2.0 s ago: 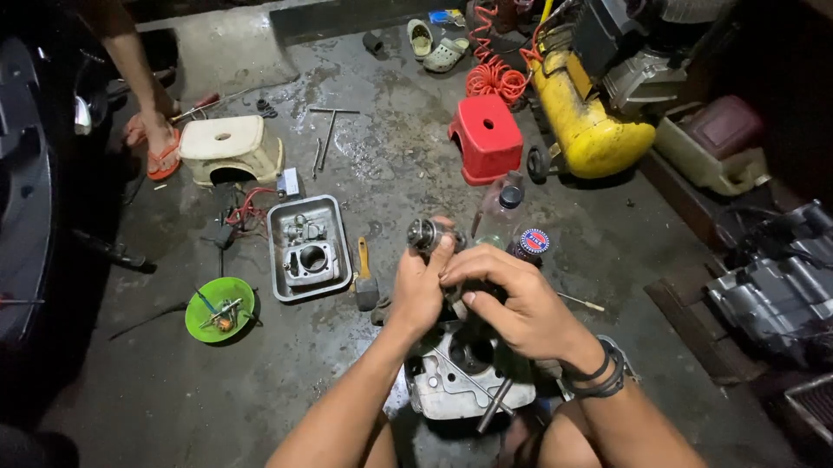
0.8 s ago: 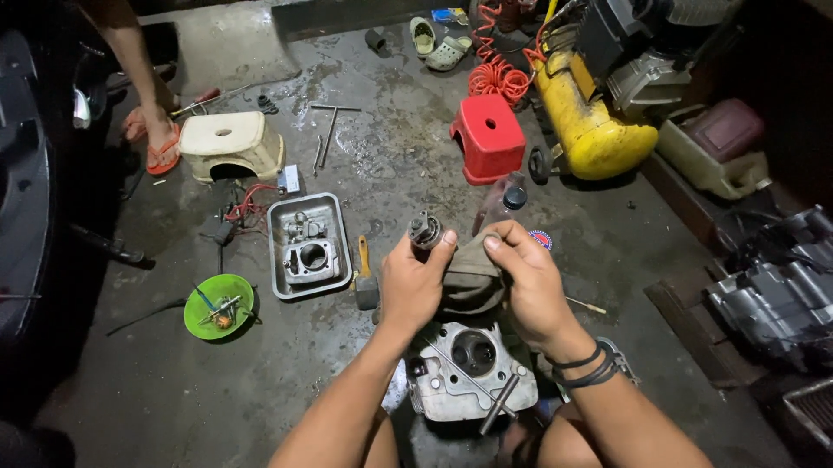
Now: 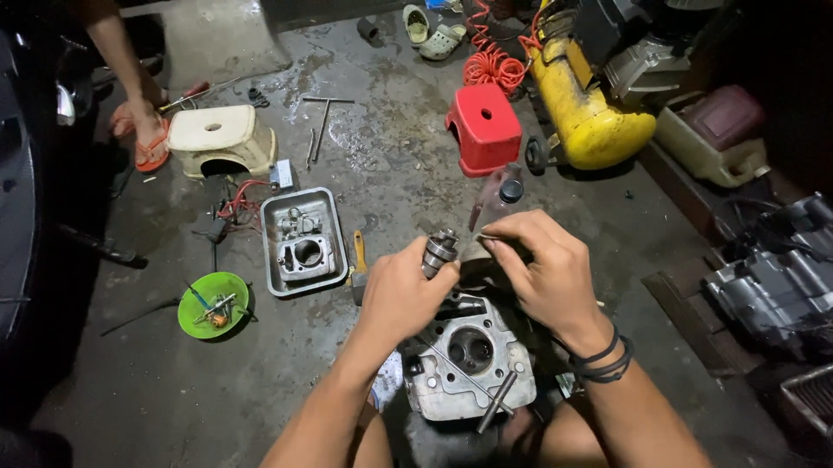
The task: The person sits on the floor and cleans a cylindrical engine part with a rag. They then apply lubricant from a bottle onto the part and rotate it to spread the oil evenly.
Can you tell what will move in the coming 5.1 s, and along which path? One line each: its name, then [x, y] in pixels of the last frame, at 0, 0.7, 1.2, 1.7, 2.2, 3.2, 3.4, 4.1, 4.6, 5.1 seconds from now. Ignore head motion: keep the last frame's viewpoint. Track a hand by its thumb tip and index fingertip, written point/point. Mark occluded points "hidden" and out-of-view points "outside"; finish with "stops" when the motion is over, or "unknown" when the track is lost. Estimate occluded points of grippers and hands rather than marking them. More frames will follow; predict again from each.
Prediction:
steel camshaft with bearings: [436, 256] [443, 267] [465, 281] [474, 286] [455, 269] [445, 271] [454, 275] [463, 265] [468, 273] [453, 276]
gray-brown rag: [479, 263] [476, 283] [489, 279] [491, 282] [492, 276] [475, 270] [474, 277] [488, 270] [499, 283] [491, 292]
left hand: [457, 270]/[428, 280] [452, 284]/[429, 261] [464, 262]/[463, 260] [462, 262]/[475, 266] [463, 257]/[455, 247] [444, 252]/[453, 274] [459, 257]/[456, 287] [477, 277]/[467, 245] [477, 283]/[480, 250] [462, 293]/[461, 267]
right hand: [490, 239]/[483, 230] [470, 267]/[470, 265] [486, 256]/[489, 254] [478, 252]/[488, 248] [480, 242]/[474, 215] [467, 262]/[463, 245] [476, 260]/[468, 256] [486, 238]/[477, 245] [496, 256]/[488, 265] [488, 271]/[486, 269]

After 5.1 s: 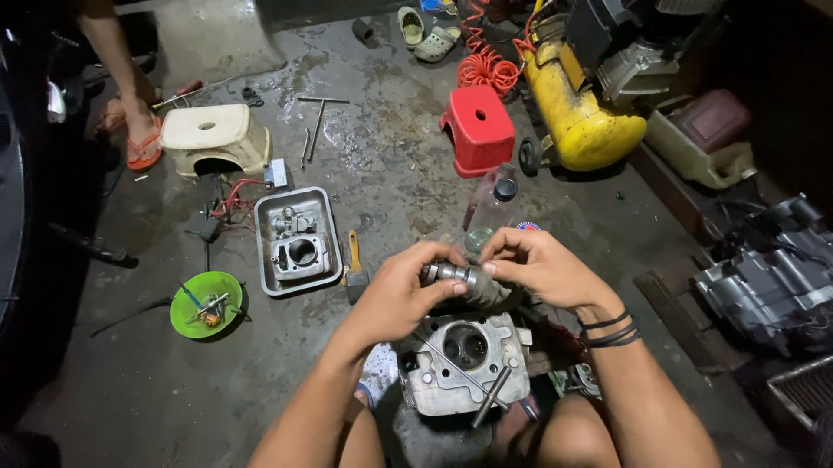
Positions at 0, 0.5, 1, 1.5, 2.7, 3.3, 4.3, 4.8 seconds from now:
steel camshaft with bearings: [450, 274] [457, 288] [431, 270] [403, 233] [449, 257] [435, 263] [429, 256] [428, 252]
gray-brown rag: [487, 290] [491, 284] [483, 267] [448, 264] [484, 272] [468, 281] [480, 285] [480, 278]
left hand: [459, 290]/[458, 265] [468, 306]/[469, 278] [441, 284]/[446, 271] [416, 247]/[403, 231] [442, 270]/[453, 269] [425, 251]/[439, 253] [429, 253]/[424, 253] [426, 248]/[424, 251]
right hand: [484, 269]/[482, 267] [480, 264]/[482, 251] [506, 227]/[507, 214] [483, 262]/[479, 248] [482, 261]/[465, 231] [467, 275]/[454, 243] [496, 326]/[516, 315] [524, 305]/[528, 287]

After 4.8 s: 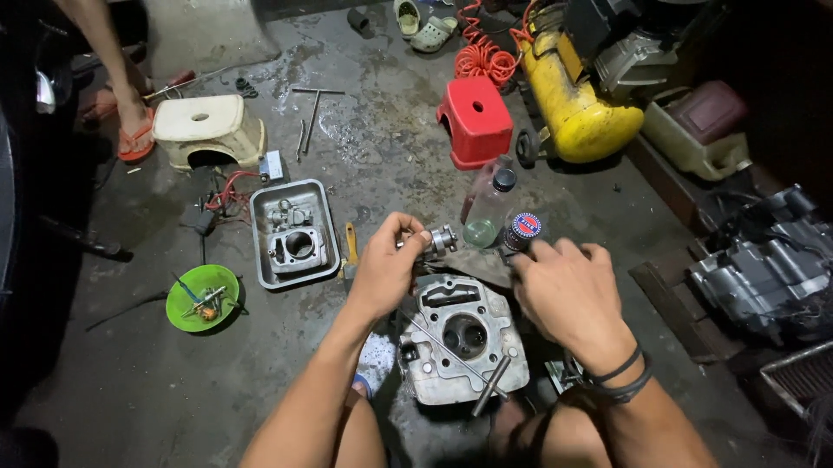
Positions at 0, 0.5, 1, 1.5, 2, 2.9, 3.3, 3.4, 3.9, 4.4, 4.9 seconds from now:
steel camshaft with bearings: [427, 241] [444, 248] [452, 255] [456, 259] [456, 261] [413, 227] [438, 238] [440, 244] [441, 260] [441, 264] [455, 284]
gray-brown rag: [479, 266] [472, 270] [477, 279] [481, 280] [486, 270] [461, 259] [462, 270] [462, 274] [479, 279] [477, 280] [478, 256]
left hand: [425, 237]/[423, 239] [446, 251]/[443, 239] [459, 264]/[457, 252] [462, 266]/[456, 256] [460, 269]/[451, 272] [422, 239]/[409, 217] [439, 255]/[437, 228] [440, 259]/[444, 233] [452, 282]/[446, 250] [451, 272]/[442, 257] [465, 297]/[453, 282]
right hand: [524, 293]/[528, 275] [480, 253]/[476, 246] [480, 249]/[484, 247] [480, 247]/[487, 244] [480, 235]/[487, 228] [487, 240]/[489, 241] [467, 239]/[470, 236] [471, 241]/[468, 237] [473, 242]/[473, 235] [467, 240]/[474, 237] [490, 193]/[495, 196]

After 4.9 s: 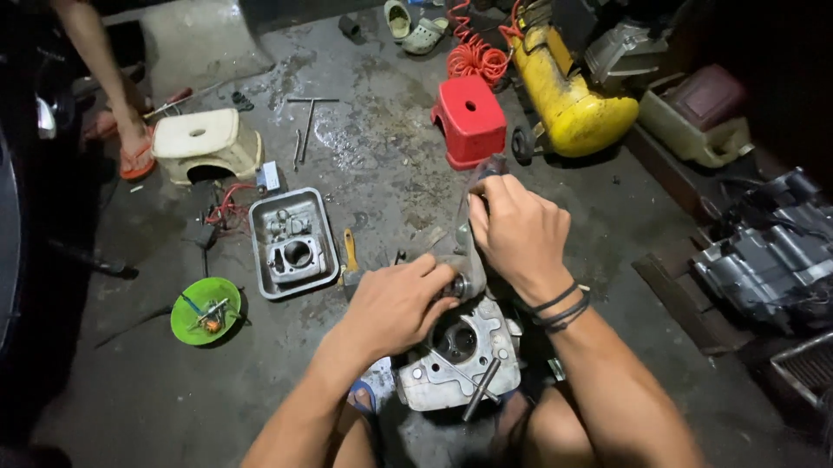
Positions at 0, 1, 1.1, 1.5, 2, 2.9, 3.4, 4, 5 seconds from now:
steel camshaft with bearings: [445, 286] [422, 243] [426, 242] [427, 243] [435, 261] [382, 232] [416, 242] [439, 253] [414, 239]
gray-brown rag: [466, 257] [448, 269] [449, 270] [457, 271] [461, 275] [463, 247] [454, 263] [470, 270] [482, 244]
left hand: [455, 299]/[443, 285] [430, 261]/[434, 229] [430, 257]/[439, 233] [439, 265]/[425, 227] [449, 274]/[436, 259] [389, 245]/[380, 223] [416, 256]/[414, 234] [435, 269]/[452, 249] [413, 254]/[418, 230]
right hand: [475, 194]/[481, 196] [455, 236]/[457, 232] [459, 237]/[458, 234] [462, 234]/[464, 233] [458, 234]/[457, 231] [504, 198]/[501, 195] [454, 234]/[447, 236] [464, 232]/[466, 232] [522, 196]/[523, 192]

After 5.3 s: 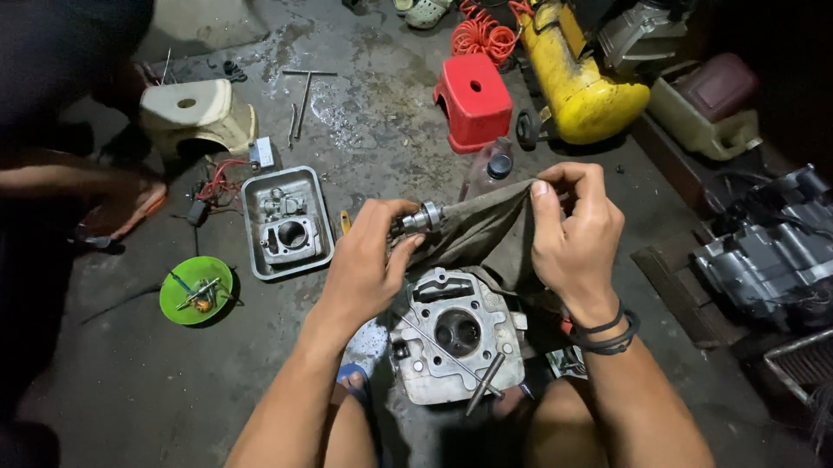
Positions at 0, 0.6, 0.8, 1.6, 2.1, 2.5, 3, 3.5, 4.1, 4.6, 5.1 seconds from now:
steel camshaft with bearings: [414, 221] [402, 214] [410, 214] [435, 234] [425, 218] [456, 244] [466, 255] [450, 247] [410, 223] [410, 218] [438, 216]
gray-brown rag: [489, 234] [458, 244] [454, 246] [467, 263] [457, 247] [472, 263] [491, 257] [511, 243] [452, 257] [451, 261] [445, 279]
left hand: [418, 238]/[415, 207] [411, 230]/[396, 203] [411, 229]/[404, 203] [435, 250]/[427, 217] [431, 233]/[421, 208] [452, 255]/[457, 232] [469, 265]/[484, 260] [440, 257]/[452, 254] [413, 240]/[408, 213] [417, 234]/[402, 204] [448, 228]/[429, 204]
right hand: [543, 181]/[544, 178] [493, 208]/[492, 204] [479, 217]/[478, 208] [473, 232]/[457, 209] [478, 246]/[465, 224] [486, 236]/[470, 226] [500, 215]/[494, 207] [557, 184]/[548, 170] [474, 256]/[482, 274] [472, 261]/[465, 245] [456, 268]/[442, 257]

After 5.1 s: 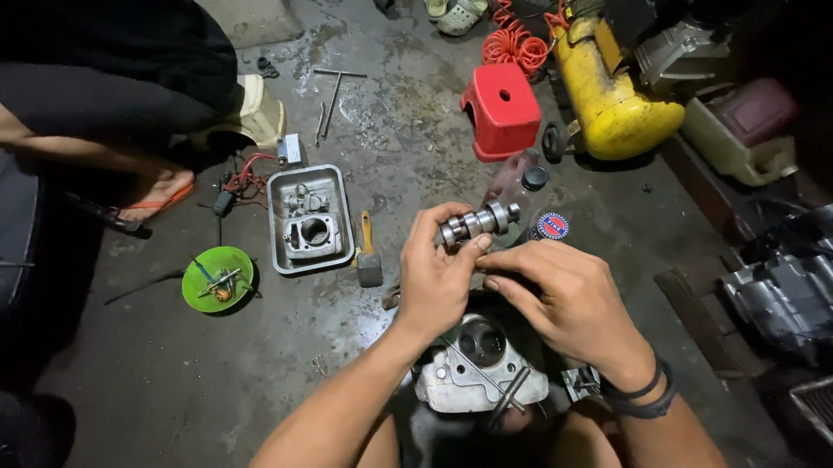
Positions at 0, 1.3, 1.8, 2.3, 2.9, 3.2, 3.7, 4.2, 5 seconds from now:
steel camshaft with bearings: [478, 224] [497, 238] [495, 244] [508, 251] [502, 261] [499, 236] [494, 230] [478, 241] [507, 274]
gray-brown rag: [484, 287] [510, 277] [512, 279] [533, 281] [525, 290] [526, 285] [514, 282] [506, 277] [530, 284]
left hand: [487, 236]/[469, 211] [485, 259]/[492, 230] [484, 264]/[495, 237] [500, 268]/[526, 258] [493, 267]/[517, 230] [507, 267]/[481, 238] [494, 256]/[492, 206] [492, 256]/[488, 220] [501, 286]/[515, 253]
right hand: [496, 277]/[483, 265] [542, 275]/[536, 264] [531, 267]/[529, 260] [522, 263]/[536, 259] [521, 262]/[529, 256] [519, 238]/[523, 237] [517, 237]/[517, 239] [513, 246]/[522, 243] [533, 225]/[542, 224]

